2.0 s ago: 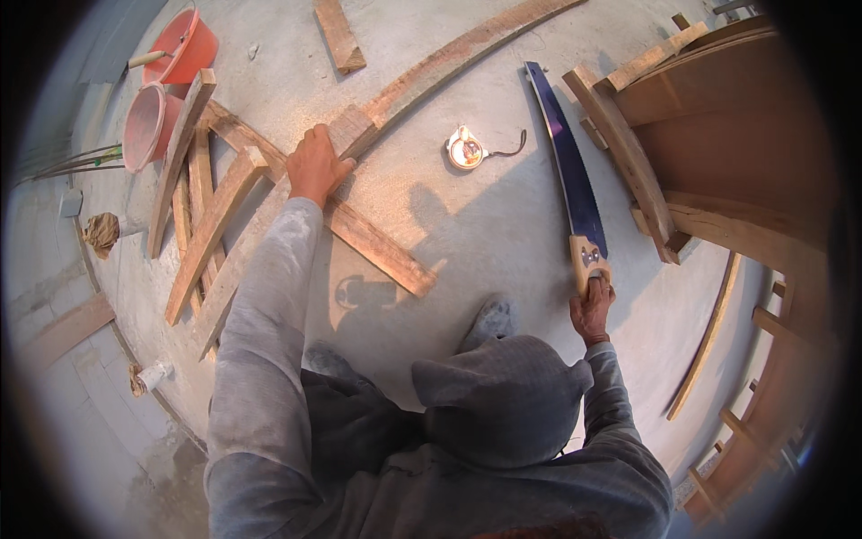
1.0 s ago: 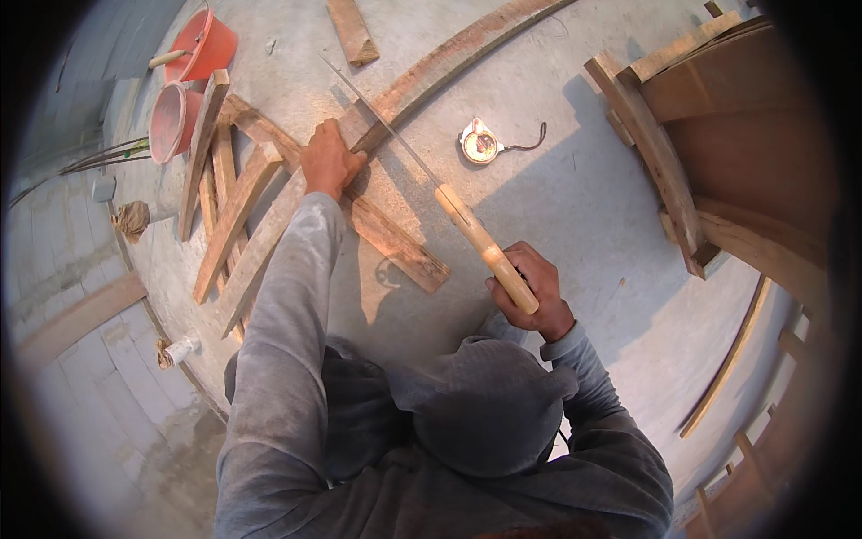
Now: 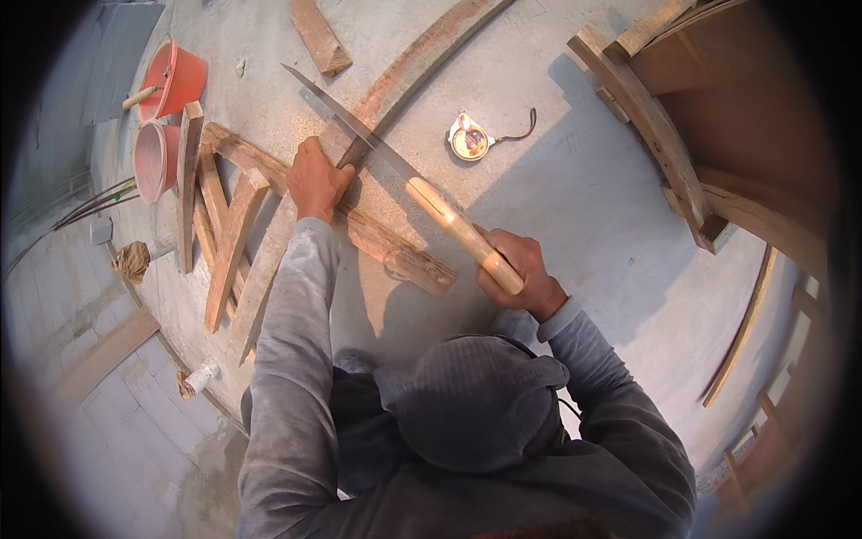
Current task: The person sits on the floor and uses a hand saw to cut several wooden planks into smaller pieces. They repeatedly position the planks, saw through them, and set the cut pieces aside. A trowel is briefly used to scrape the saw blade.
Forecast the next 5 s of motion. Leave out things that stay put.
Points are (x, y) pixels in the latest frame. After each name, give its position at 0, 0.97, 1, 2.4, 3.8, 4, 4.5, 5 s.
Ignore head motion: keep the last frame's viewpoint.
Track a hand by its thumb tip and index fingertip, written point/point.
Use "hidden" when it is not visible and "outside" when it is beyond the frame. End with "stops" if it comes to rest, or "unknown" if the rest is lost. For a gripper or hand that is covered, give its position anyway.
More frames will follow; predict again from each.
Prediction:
hand saw with blue blade and wooden handle: (404, 170) (418, 185) (395, 156) (424, 185) (452, 219) (349, 117) (353, 123) (343, 114)
right hand: (485, 274)/(483, 257) (497, 289)/(498, 276) (477, 265)/(480, 250) (504, 279)/(507, 273) (519, 318)/(519, 306) (427, 214)/(433, 202) (436, 221)/(442, 211) (427, 220)/(431, 203)

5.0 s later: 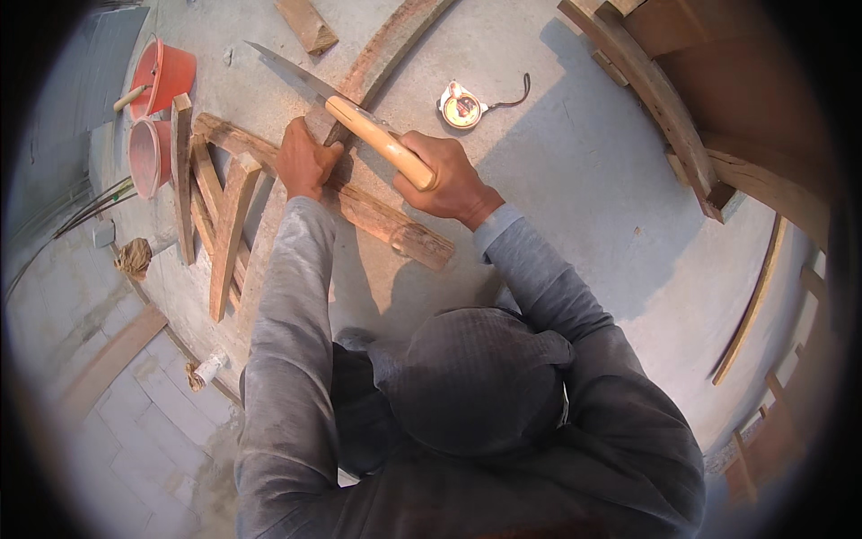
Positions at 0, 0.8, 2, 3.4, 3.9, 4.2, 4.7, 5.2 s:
hand saw with blue blade and wooden handle: (323, 92) (430, 173) (330, 96) (363, 114) (360, 113) (462, 192) (449, 188) (431, 176)
left hand: (337, 147)/(307, 131) (336, 150)/(309, 138) (333, 145)/(303, 132) (334, 146)/(304, 133) (332, 146)/(302, 133) (330, 153)/(301, 142) (326, 153)/(295, 139) (323, 156)/(292, 147)
right hand: (417, 193)/(421, 176) (519, 277)/(518, 267) (425, 198)/(427, 176) (465, 221)/(465, 203) (461, 220)/(461, 201) (549, 296)/(544, 285) (534, 286)/(533, 273) (528, 278)/(524, 263)

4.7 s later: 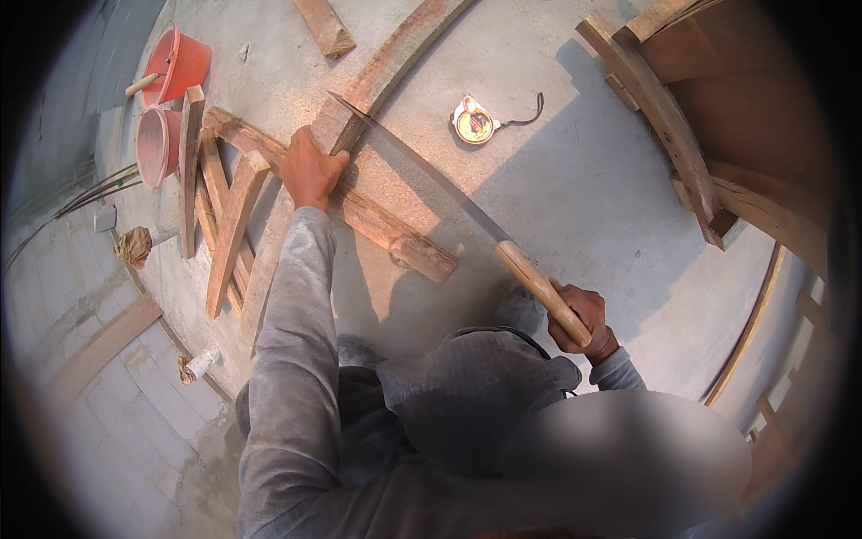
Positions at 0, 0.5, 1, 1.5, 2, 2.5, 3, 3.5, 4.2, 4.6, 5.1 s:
hand saw with blue blade and wooden handle: (458, 198) (441, 185) (412, 182) (367, 124) (376, 145) (399, 158) (353, 119) (330, 120) (310, 140) stops
long wooden plank: (335, 127) (331, 127) (323, 144) (341, 130) (329, 139) (328, 143) (296, 213) stops
left hand: (339, 154)/(309, 138) (335, 157)/(305, 145) (334, 173)/(306, 162) (342, 163)/(315, 152) (334, 164)/(308, 155) (339, 167)/(312, 151) (340, 135)/(348, 130) (343, 174)/(338, 160) (210, 213)/(201, 206) (216, 194)/(207, 182) (222, 90)/(215, 75)
right hand: (536, 301)/(535, 287) (530, 292)/(527, 277) (503, 274)/(504, 260) (462, 223)/(466, 217) (474, 233)/(474, 230) (497, 261)/(496, 256) (443, 247)/(429, 233) (407, 225)/(382, 209) (374, 239)/(356, 225) (404, 218)/(393, 171) (489, 181)/(501, 153)

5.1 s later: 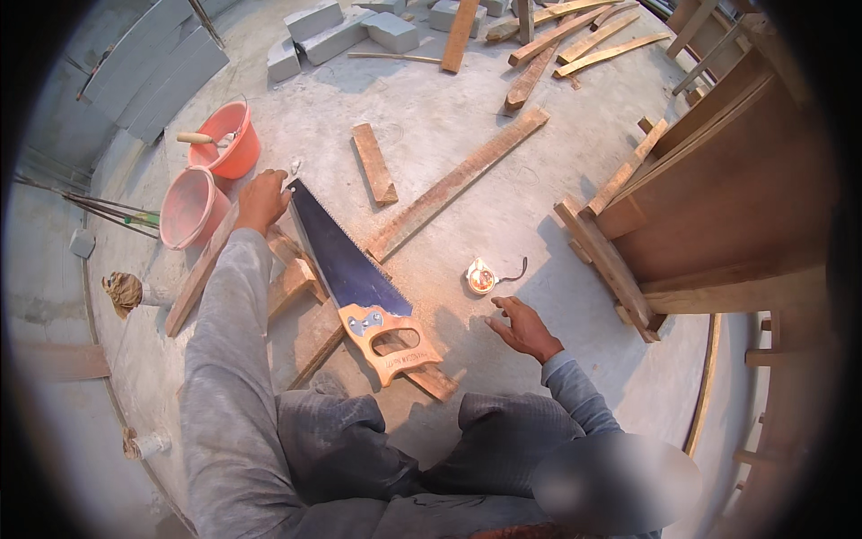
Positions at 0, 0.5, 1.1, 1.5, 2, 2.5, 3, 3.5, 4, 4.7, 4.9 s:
hand saw with blue blade and wooden handle: (353, 280) (353, 280) (353, 280) (353, 280) (353, 280) (353, 280) (370, 268) (433, 287) (434, 297) (440, 313) (436, 312)
metal trowel with wooden handle: (213, 140) (213, 140) (224, 145) (196, 139) (320, 196) (504, 260) (449, 294) (442, 361) (424, 380) (424, 395) (420, 394)
left hand: (287, 194)/(283, 177) (214, 159)/(207, 151) (215, 125)/(214, 129) (199, 125)/(190, 127) (300, 263)/(275, 195) (372, 353)/(376, 360) (358, 328)/(364, 317) (370, 339)/(385, 331) (370, 342)/(389, 333) (372, 353)/(394, 343) (373, 347)/(395, 341)
right hand: (490, 321)/(496, 302) (514, 375)/(524, 358) (574, 477)/(587, 467) (621, 423)/(631, 407) (329, 205)/(306, 216) (480, 286)/(479, 296) (455, 344)/(463, 303) (479, 355)/(453, 340) (461, 368)/(432, 359) (455, 381)/(428, 355) (456, 379)/(422, 356)

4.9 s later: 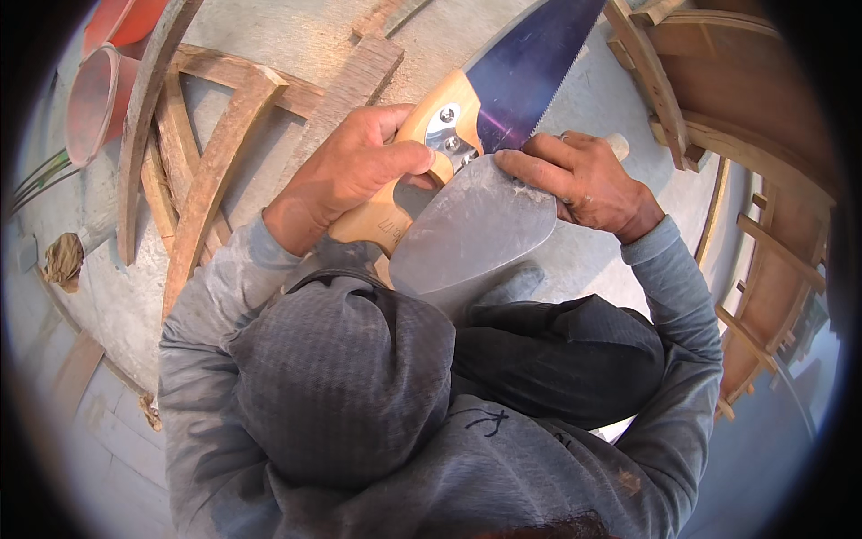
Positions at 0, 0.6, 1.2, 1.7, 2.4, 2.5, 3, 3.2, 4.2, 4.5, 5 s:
hand saw with blue blade and wooden handle: (505, 94) (522, 108) (503, 105) (499, 103) (489, 96) (488, 96) (485, 91) (490, 89) (525, 107) (521, 120) (524, 127)
metal trowel with wooden handle: (492, 216) (500, 234) (489, 230) (483, 226) (479, 217) (479, 216) (475, 212) (484, 221) (503, 260) (504, 266) (501, 189)
left hand: (434, 152)/(454, 140) (451, 165)/(467, 155) (430, 140)/(453, 136) (426, 135)/(449, 137) (420, 125)/(446, 132) (417, 126)/(443, 132) (411, 119)/(435, 129) (409, 110)/(435, 120) (442, 145)/(470, 135) (450, 136)/(473, 147) (450, 145)/(469, 166)
right hand: (537, 190)/(500, 159) (533, 253)/(502, 174) (521, 232)/(494, 164) (531, 218)/(492, 166) (505, 219)/(489, 159) (507, 216)/(491, 157) (506, 212)/(488, 152) (518, 204)/(496, 144) (539, 236)/(508, 185) (535, 220)/(517, 185) (534, 195)/(540, 168)

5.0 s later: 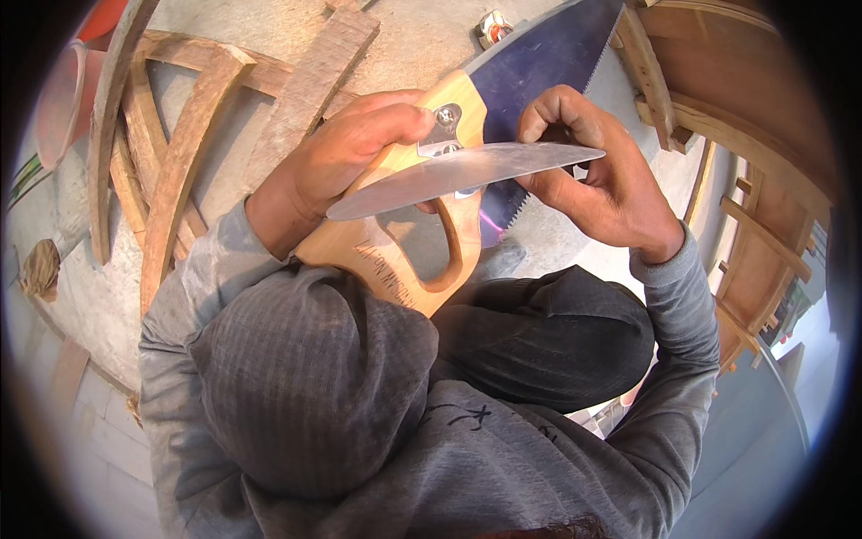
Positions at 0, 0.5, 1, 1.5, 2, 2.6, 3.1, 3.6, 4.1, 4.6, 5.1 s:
hand saw with blue blade and wooden handle: (509, 101) (503, 102) (497, 98) (492, 99) (481, 100) (478, 87) outside outside outside outside outside
metal trowel with wooden handle: (485, 167) (491, 256) (487, 261) (478, 254) (464, 238) (461, 224) (540, 71) (512, 78) (500, 81) (499, 84) (501, 38)
left hand: (428, 120)/(449, 142) (409, 125)/(450, 131) (425, 114)/(447, 143) (428, 117)/(439, 145) (412, 104)/(423, 142) (408, 99)/(422, 129) (395, 84)/(436, 78) (395, 61)/(427, 42) (425, 78)/(454, 32) (444, 114)/(461, 28) (435, 110)/(454, 21)
right hand: (522, 174)/(529, 145) (516, 226)/(502, 183) (520, 225)/(500, 185) (507, 227)/(497, 187) (497, 208)/(488, 182) (489, 206)/(489, 175) (530, 141)/(535, 114) (512, 111)/(512, 85) (505, 116)/(504, 83) (503, 109)/(505, 81) (488, 98)/(497, 84)

